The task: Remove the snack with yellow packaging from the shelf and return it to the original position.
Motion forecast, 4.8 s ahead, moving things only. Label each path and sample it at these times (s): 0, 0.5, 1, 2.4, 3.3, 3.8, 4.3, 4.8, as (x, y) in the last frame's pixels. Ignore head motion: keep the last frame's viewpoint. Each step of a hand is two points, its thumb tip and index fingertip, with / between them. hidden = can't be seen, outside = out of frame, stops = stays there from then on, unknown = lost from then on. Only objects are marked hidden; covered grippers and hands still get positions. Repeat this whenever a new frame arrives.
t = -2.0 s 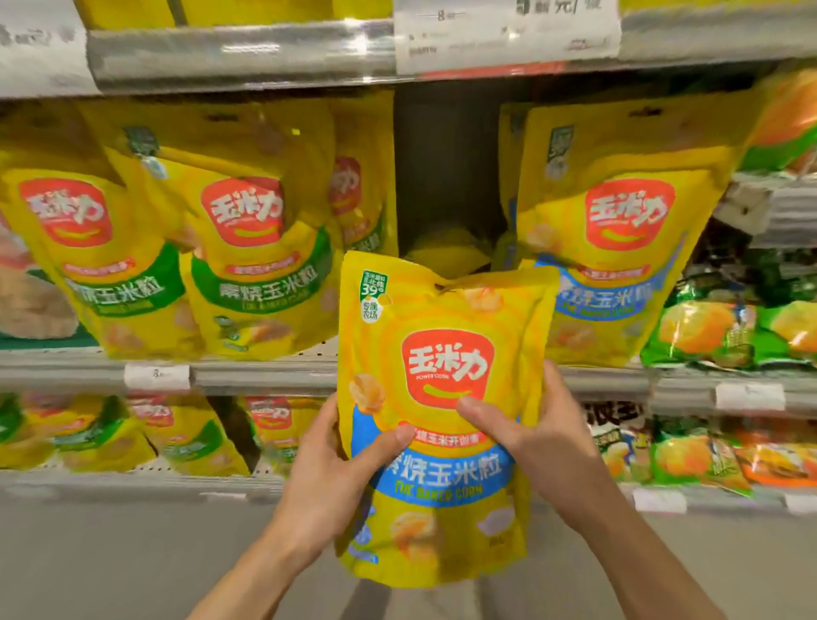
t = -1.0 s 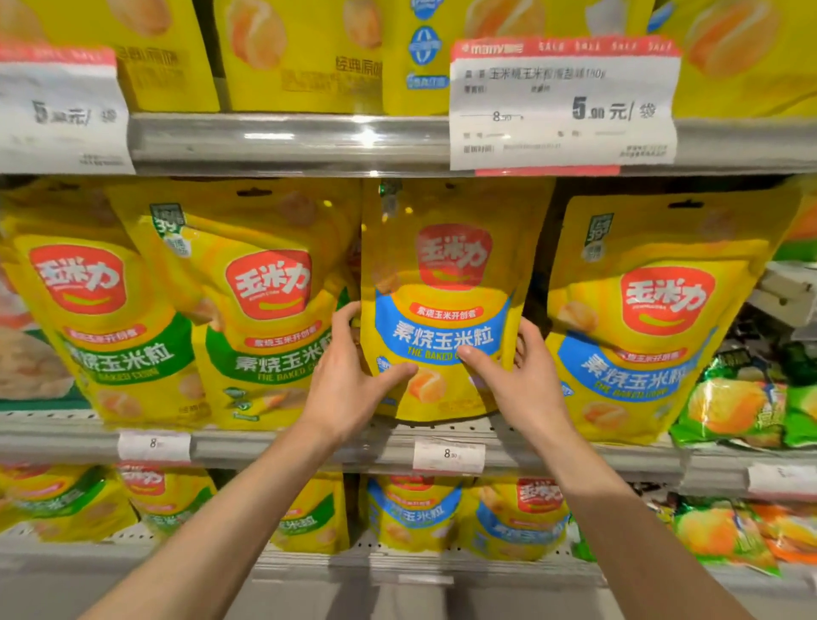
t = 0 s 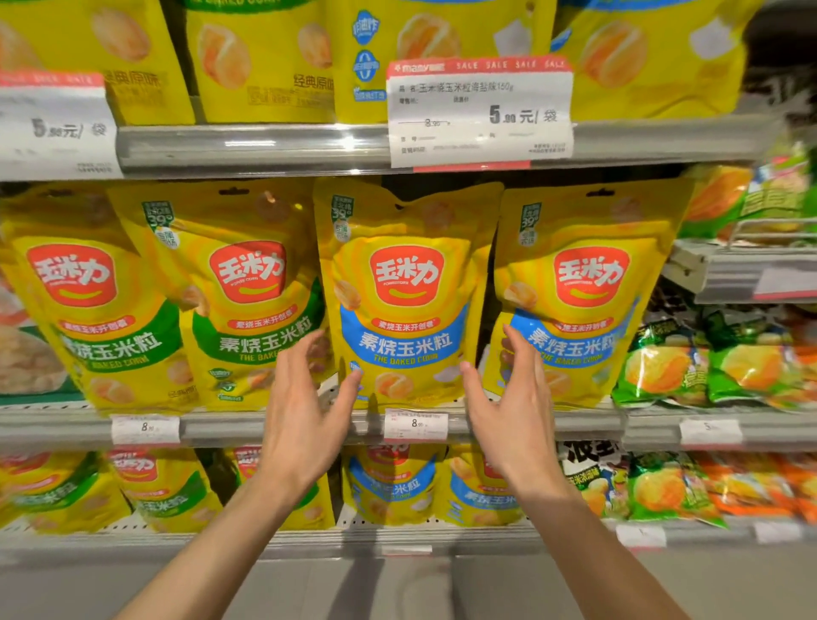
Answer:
yellow corn snack pouch with blue band: (406, 297) (406, 297) (406, 297) (417, 298) (390, 301) stops
yellow corn snack pouch with blue band: (581, 294) (581, 297) (580, 296) (560, 309) stops
left hand: (357, 372)/(320, 330) (534, 372)/(509, 321) (527, 362)/(515, 313) (376, 349)/(327, 303) (196, 342)/(167, 299) (195, 344)/(173, 299) (193, 347)/(175, 301) (198, 340)/(182, 296)
right hand: (466, 362)/(506, 325) (614, 341)/(647, 323) (597, 333)/(643, 308) (445, 344)/(496, 316) (252, 318)/(324, 284) (243, 302)/(332, 276) (240, 315)/(323, 283) (239, 309)/(311, 265)

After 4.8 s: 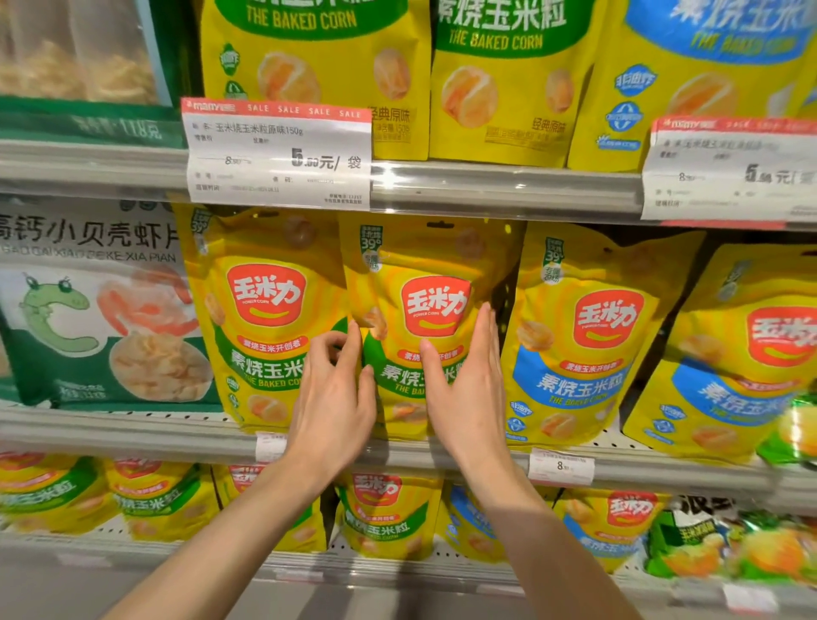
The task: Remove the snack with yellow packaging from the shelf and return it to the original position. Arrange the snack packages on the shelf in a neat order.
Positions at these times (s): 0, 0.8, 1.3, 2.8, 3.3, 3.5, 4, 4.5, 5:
yellow corn snack pouch with green band: (268, 317) (282, 320) (288, 319) (287, 351) stops
left hand: (367, 366)/(349, 320) (272, 358)/(223, 288) (271, 358)/(225, 288) unknown
right hand: (425, 341)/(492, 300) (304, 384)/(299, 311) (315, 397)/(313, 318) unknown

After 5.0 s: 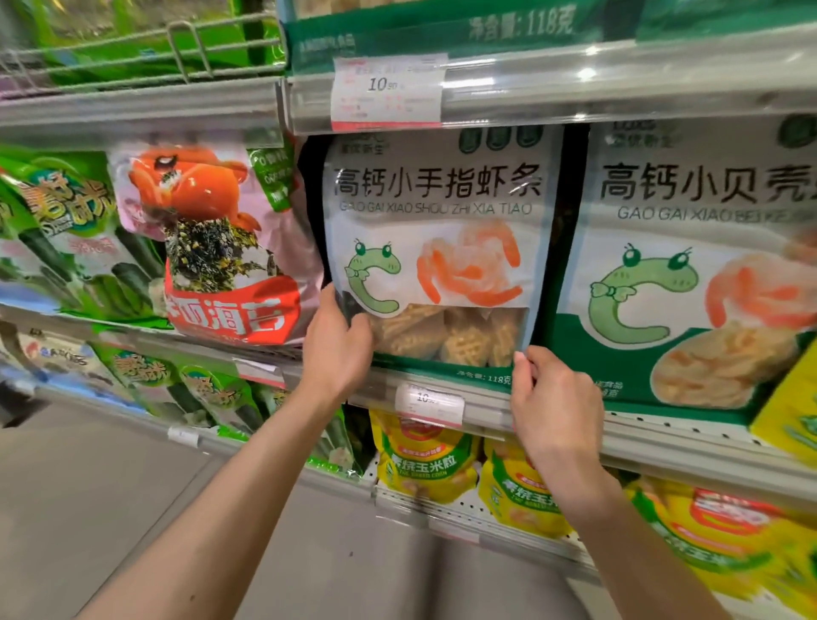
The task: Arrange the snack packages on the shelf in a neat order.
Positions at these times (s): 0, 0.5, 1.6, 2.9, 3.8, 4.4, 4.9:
white and green shrimp stick bag: (434, 253) (419, 267) stops
white and green shrimp chip bag: (689, 268) (689, 268) (697, 287) (693, 268) stops
white and green shrimp stick bag: (434, 26) (434, 26) (434, 26) (434, 26) (434, 26) outside outside
left hand: (359, 322)/(356, 292) (441, 357)/(434, 334) (561, 276)/(561, 283) (609, 362)/(560, 294) unknown
right hand: (521, 351)/(518, 360) (581, 367)/(581, 357) (738, 320)/(809, 246) (705, 404)/(766, 335) unknown

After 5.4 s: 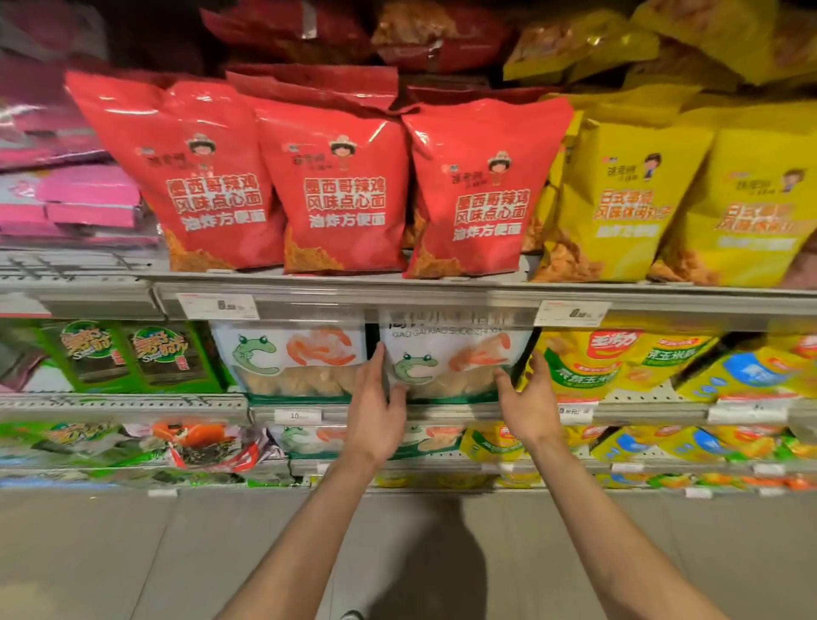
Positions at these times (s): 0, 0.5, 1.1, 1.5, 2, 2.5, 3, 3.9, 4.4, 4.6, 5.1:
white and green shrimp stick bag: (453, 358) (442, 358) (436, 363) stops
yellow corn snack pouch with green band: (590, 360) (590, 360) (590, 360) (590, 360) (590, 360) (590, 360) (576, 361) (555, 362) stops
left hand: (398, 382)/(378, 340) (372, 388)/(364, 338) (378, 403)/(362, 365) (450, 428)/(429, 386) (658, 456)/(612, 420) (610, 398)/(578, 367) (580, 364)/(570, 323) (632, 389)/(615, 360) (673, 371)/(641, 311) (663, 364)/(644, 317) (669, 364)/(638, 325)
right hand: (495, 370)/(528, 349) (485, 375)/(495, 358) (463, 406)/(507, 377) (516, 433)/(537, 399) (777, 472)/(761, 437) (742, 415)/(741, 392) (637, 359)/(641, 340) (690, 369)/(700, 347) (698, 356)/(722, 326) (699, 354)/(720, 323) (716, 357)/(730, 320)

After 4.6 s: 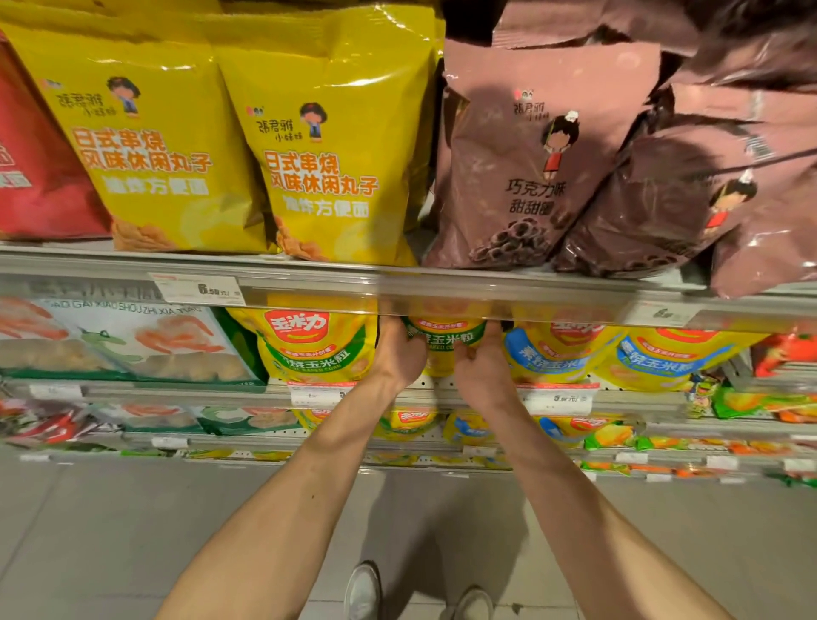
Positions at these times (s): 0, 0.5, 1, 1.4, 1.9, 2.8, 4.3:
left hand: (414, 350)/(407, 296) (419, 349)/(405, 305) (418, 371)/(393, 310) (422, 367)/(390, 310) (417, 369)/(402, 320) (557, 373)/(512, 334) (557, 388)/(511, 348)
right hand: (457, 339)/(493, 306) (474, 343)/(501, 302) (480, 350)/(503, 315) (484, 347)/(507, 307) (474, 353)/(499, 328) (652, 378)/(670, 360) (617, 391)/(635, 351)

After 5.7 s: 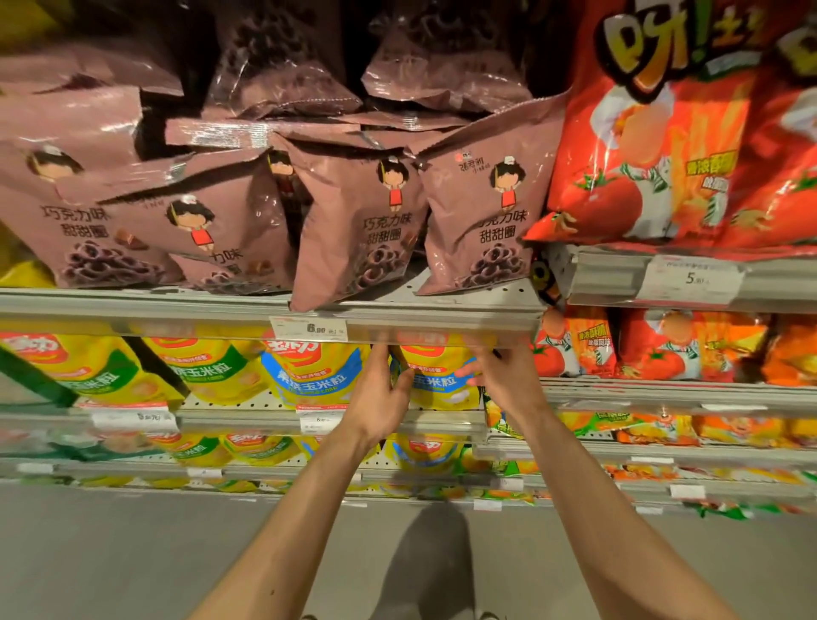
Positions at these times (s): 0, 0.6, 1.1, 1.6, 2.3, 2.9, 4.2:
brown chocolate ring snack bag: (485, 198) (485, 198) (485, 198) (485, 198) (485, 198) (458, 213) (470, 204)
left hand: (410, 372)/(407, 342) (402, 379)/(388, 340) (357, 394)/(347, 358) (278, 467)/(286, 416) (330, 277)/(292, 214) (333, 222)/(291, 192) (337, 221)/(292, 176)
right hand: (469, 336)/(465, 339) (470, 337)/(468, 332) (431, 404)/(460, 371) (390, 491)/(431, 448) (462, 314)/(493, 265) (432, 190)/(482, 107) (441, 249)/(480, 166)

